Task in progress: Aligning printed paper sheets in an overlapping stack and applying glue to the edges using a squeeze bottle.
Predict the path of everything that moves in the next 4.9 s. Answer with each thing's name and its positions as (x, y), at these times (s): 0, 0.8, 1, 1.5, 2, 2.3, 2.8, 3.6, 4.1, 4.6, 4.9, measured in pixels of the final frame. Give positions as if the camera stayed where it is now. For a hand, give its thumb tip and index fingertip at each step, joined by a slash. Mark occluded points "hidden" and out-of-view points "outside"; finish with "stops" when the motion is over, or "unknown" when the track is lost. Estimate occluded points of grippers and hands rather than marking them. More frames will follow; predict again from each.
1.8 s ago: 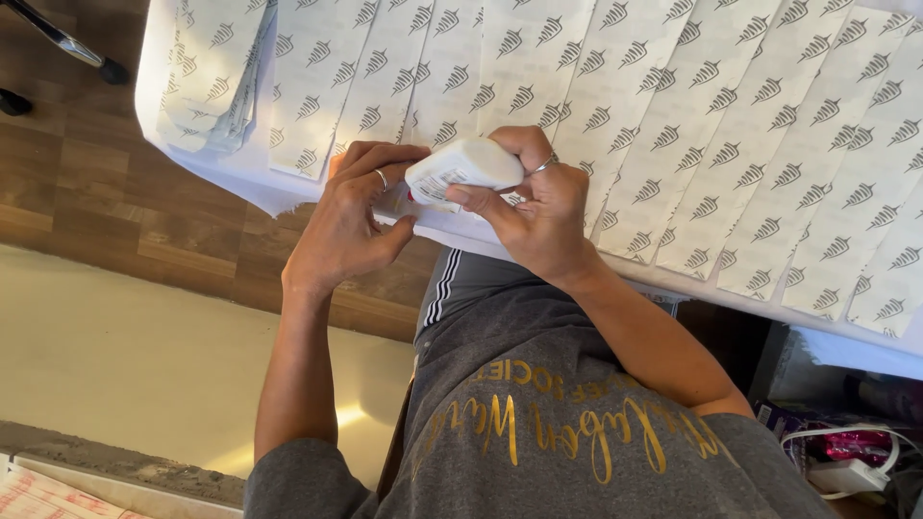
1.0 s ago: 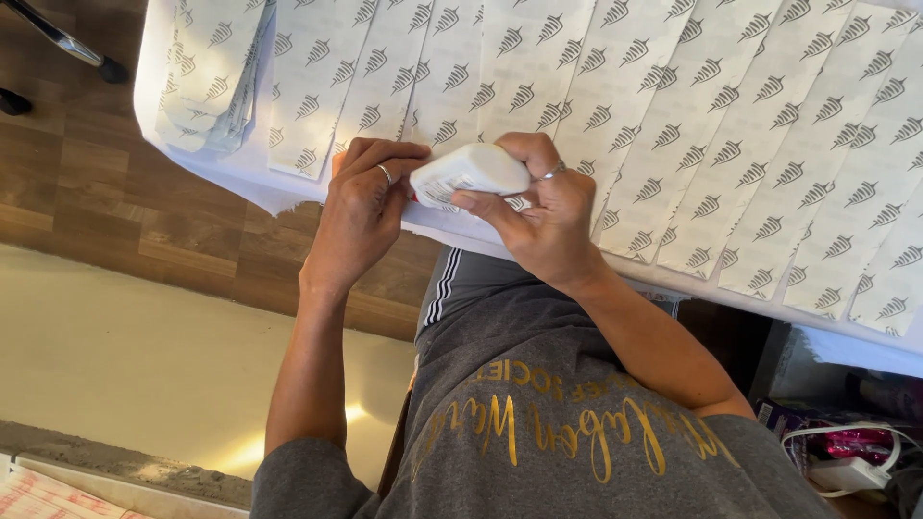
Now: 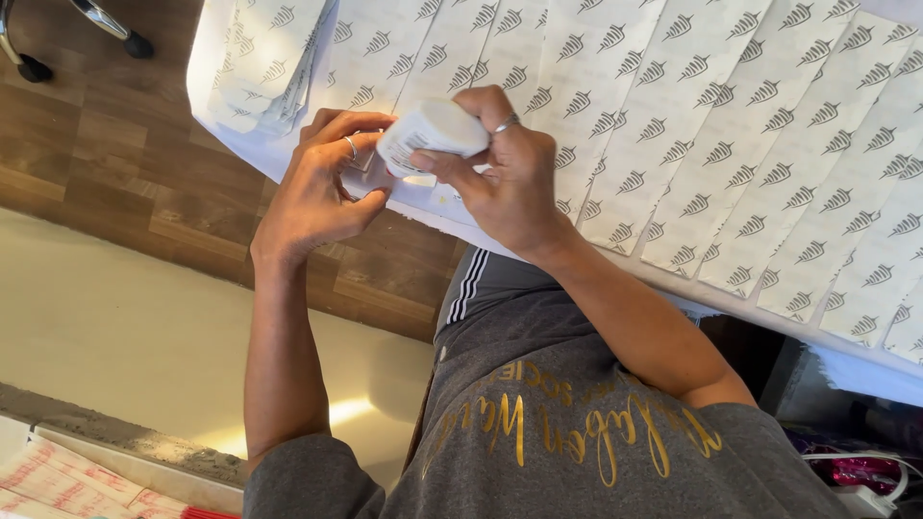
white squeeze glue bottle with red tip: (430, 138) (430, 139) (461, 144) (402, 111) (311, 104) (377, 115) (322, 109) (853, 186) outside outside outside
left hand: (377, 187)/(406, 143) (370, 164)/(404, 142) (370, 156)/(403, 141) (329, 136)/(329, 116) (314, 167)/(327, 117) (331, 153)/(329, 115) (302, 144)/(329, 115) (326, 169)/(340, 153) (777, 256)/(824, 259) (912, 325)/outside outside
right hand: (416, 153)/(456, 119) (417, 155)/(453, 122) (451, 163)/(489, 131) (400, 133)/(437, 98) (316, 117)/(357, 88) (378, 131)/(415, 97) (321, 124)/(360, 94) (849, 155)/(918, 113) outside outside outside

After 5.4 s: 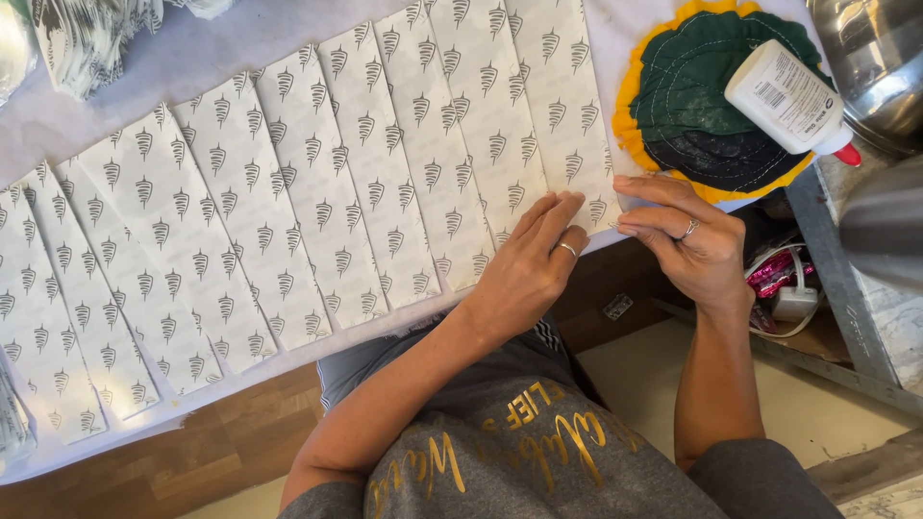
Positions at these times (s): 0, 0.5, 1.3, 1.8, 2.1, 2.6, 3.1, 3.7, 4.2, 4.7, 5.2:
leaf-printed white paper sheet: (562, 115) (565, 117) (563, 119) (561, 114) (559, 114) (557, 114) (549, 128) stops
left hand: (579, 237)/(577, 231) (576, 241)/(576, 236) (569, 233)/(564, 237) (577, 232)/(568, 224) (565, 235)/(563, 225) (566, 239)/(576, 231) (503, 269)/(506, 250) (509, 266)/(511, 247) (511, 262)/(510, 248) (513, 259)/(508, 258) (511, 269)/(506, 269)
right hand: (616, 223)/(617, 218) (607, 235)/(613, 224) (601, 213)/(620, 210) (608, 210)/(614, 199) (611, 208)/(613, 198) (611, 207)/(611, 198) (548, 255)/(552, 227) (536, 258)/(535, 229) (537, 254)/(538, 232) (537, 254)/(539, 245) (544, 254)/(544, 254)

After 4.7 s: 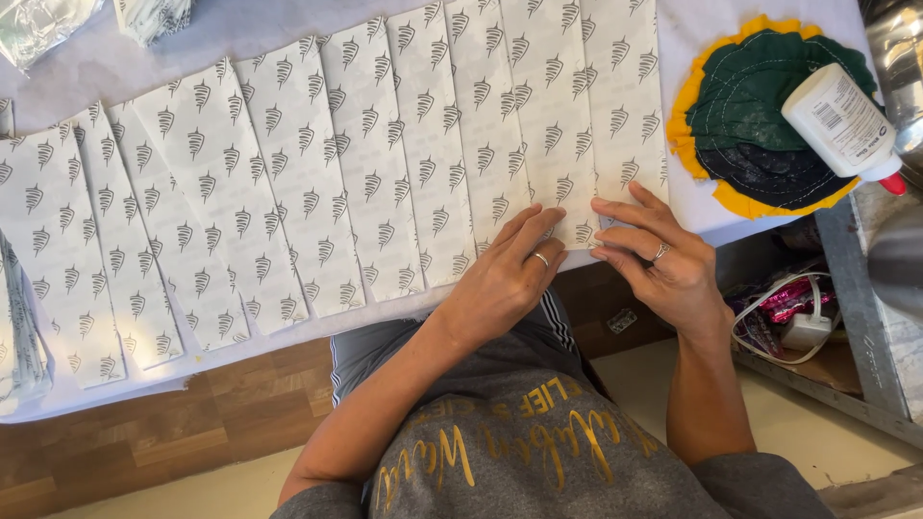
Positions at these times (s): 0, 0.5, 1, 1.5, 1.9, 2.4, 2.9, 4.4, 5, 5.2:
leaf-printed white paper sheet: (552, 123) (554, 130) (554, 132) (556, 132) (556, 130) (555, 135) (552, 147) stops
leaf-printed white paper sheet: (489, 133) (489, 133) (489, 133) (489, 133) (489, 133) (489, 133) (496, 149) (496, 155) stops
left hand: (564, 249)/(558, 247) (560, 258)/(553, 259) (557, 248)/(550, 249) (550, 250)/(554, 238) (554, 248)/(552, 233) (555, 258)/(562, 240) (494, 278)/(492, 262) (497, 276)/(491, 271) (497, 272)/(489, 277) (490, 272)/(487, 275)
right hand: (589, 246)/(594, 237) (595, 247)/(596, 247) (590, 237)/(603, 241) (596, 228)/(599, 222) (598, 229)/(600, 222) (609, 219)/(599, 214) (527, 267)/(526, 253) (534, 263)/(536, 265) (522, 259)/(539, 255) (520, 255)/(537, 249)

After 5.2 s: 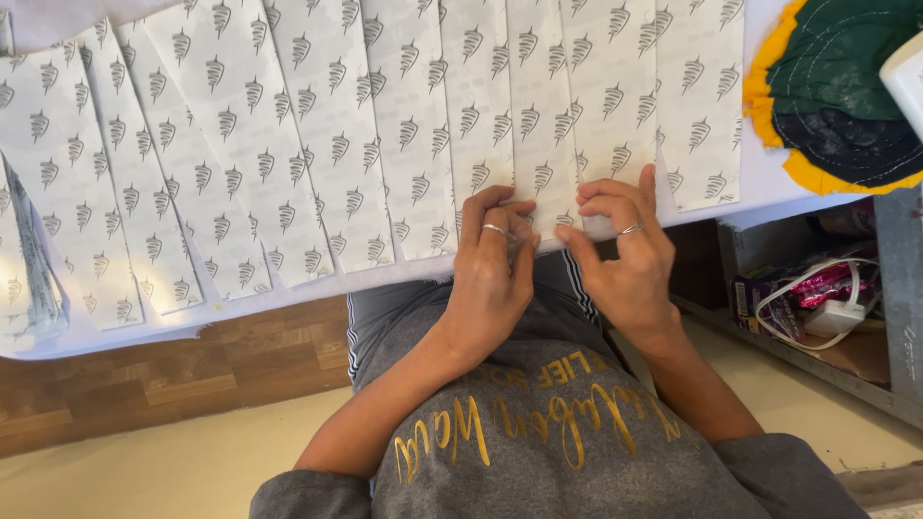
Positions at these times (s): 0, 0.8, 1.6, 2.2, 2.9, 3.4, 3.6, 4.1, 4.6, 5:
leaf-printed white paper sheet: (479, 111) (479, 111) (476, 118) (472, 118) (468, 120) (474, 133) (476, 134) stops
left hand: (528, 237)/(526, 240) (519, 245)/(535, 234) (467, 243)/(468, 233) (471, 241)/(464, 237) (472, 242)/(462, 236) (485, 258)/(480, 254) (487, 258)/(482, 253) (487, 253)/(480, 251) (486, 249)/(480, 252) (470, 253)/(475, 241)
right hand: (563, 221)/(582, 215) (581, 213)/(579, 206) (506, 247)/(499, 226) (507, 238)/(507, 227) (508, 233)/(506, 228) (525, 253)/(525, 236) (529, 252)/(526, 246) (525, 242)/(529, 244) (521, 237)/(533, 240) (525, 230)/(529, 228)

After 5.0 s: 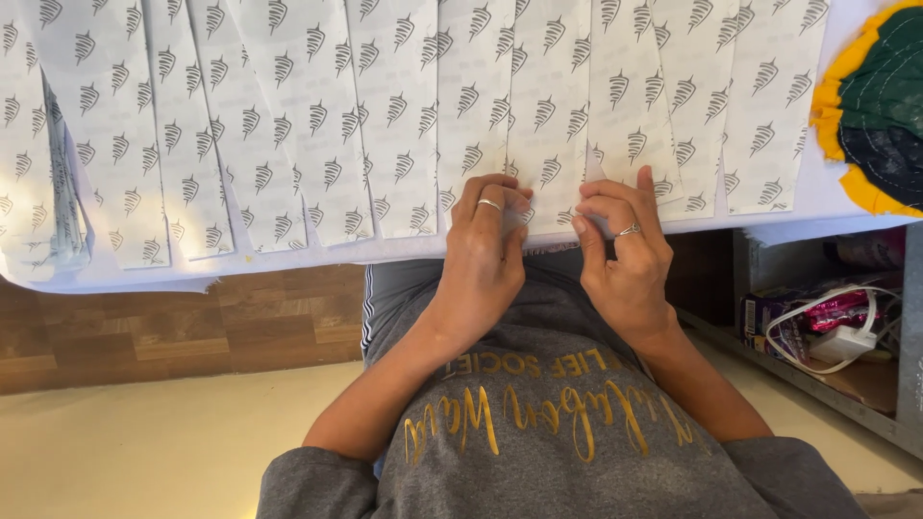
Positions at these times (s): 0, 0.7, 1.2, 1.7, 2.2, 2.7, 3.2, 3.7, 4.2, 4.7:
leaf-printed white paper sheet: (549, 110) (545, 101) (525, 100) stops
leaf-printed white paper sheet: (475, 101) (475, 101) (462, 103) (458, 100) (465, 111) (468, 117) (465, 118) (459, 120) (464, 116) (452, 96)
left hand: (514, 230)/(524, 218) (524, 222)/(529, 218) (451, 230)/(452, 218) (443, 226)/(443, 217) (455, 242)/(453, 242) (458, 232)/(454, 238) (451, 234)/(448, 235) (451, 231)/(445, 227) (453, 233)/(452, 230) (396, 244)/(401, 237)
right hand: (576, 212)/(581, 210) (556, 214)/(572, 201) (500, 229)/(493, 208) (482, 226)/(478, 217) (496, 239)/(494, 237) (499, 228)/(505, 233) (485, 216)/(492, 210) (502, 218)/(495, 216) (527, 264)/(516, 266) (455, 215)/(425, 205)

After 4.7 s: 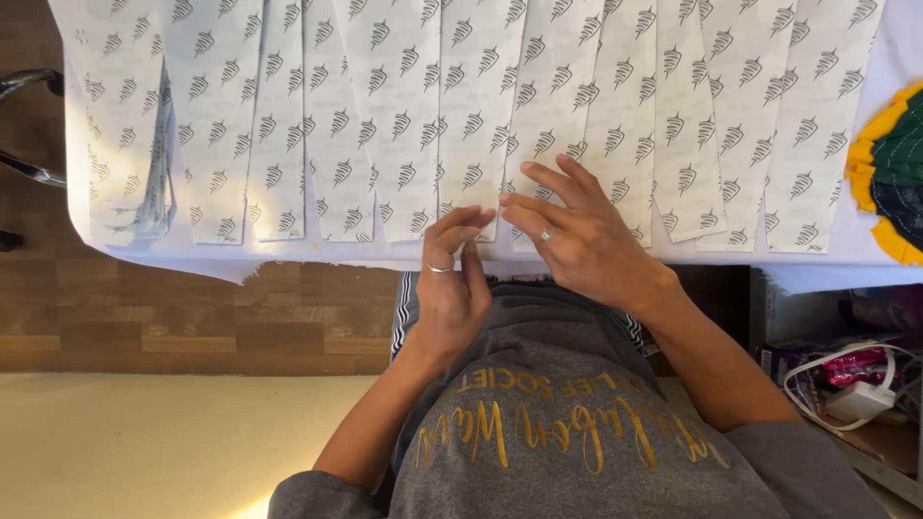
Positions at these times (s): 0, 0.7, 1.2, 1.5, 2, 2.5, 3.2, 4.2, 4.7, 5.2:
leaf-printed white paper sheet: (744, 118) (744, 118) (744, 118) (803, 102) (767, 132) stops
leaf-printed white paper sheet: (685, 112) (684, 105) (706, 121) (782, 81) (731, 124) stops
leaf-printed white paper sheet: (622, 115) (627, 96) (671, 76) (745, 60) (674, 120) stops
leaf-printed white paper sheet: (549, 112) (558, 108) (617, 71) (673, 61) (623, 54) stops
leaf-printed white paper sheet: (477, 110) (477, 110) (477, 110) (477, 110) (466, 112) (469, 110) (531, 132) stops
left hand: (469, 242)/(479, 233) (459, 241)/(461, 212) (440, 230)/(468, 209) (437, 233)/(471, 209) (461, 223)/(484, 186) (455, 217)/(450, 223) (516, 247)/(510, 244) (511, 245)/(498, 251) (519, 238)/(501, 246) (510, 235)/(498, 249)
right hand: (525, 221)/(499, 210) (552, 197)/(581, 153) (601, 145)/(623, 109) (708, 148)/(743, 104) (498, 229)/(493, 205) (489, 227)/(492, 220) (547, 249)/(548, 249) (546, 238)/(552, 244) stops

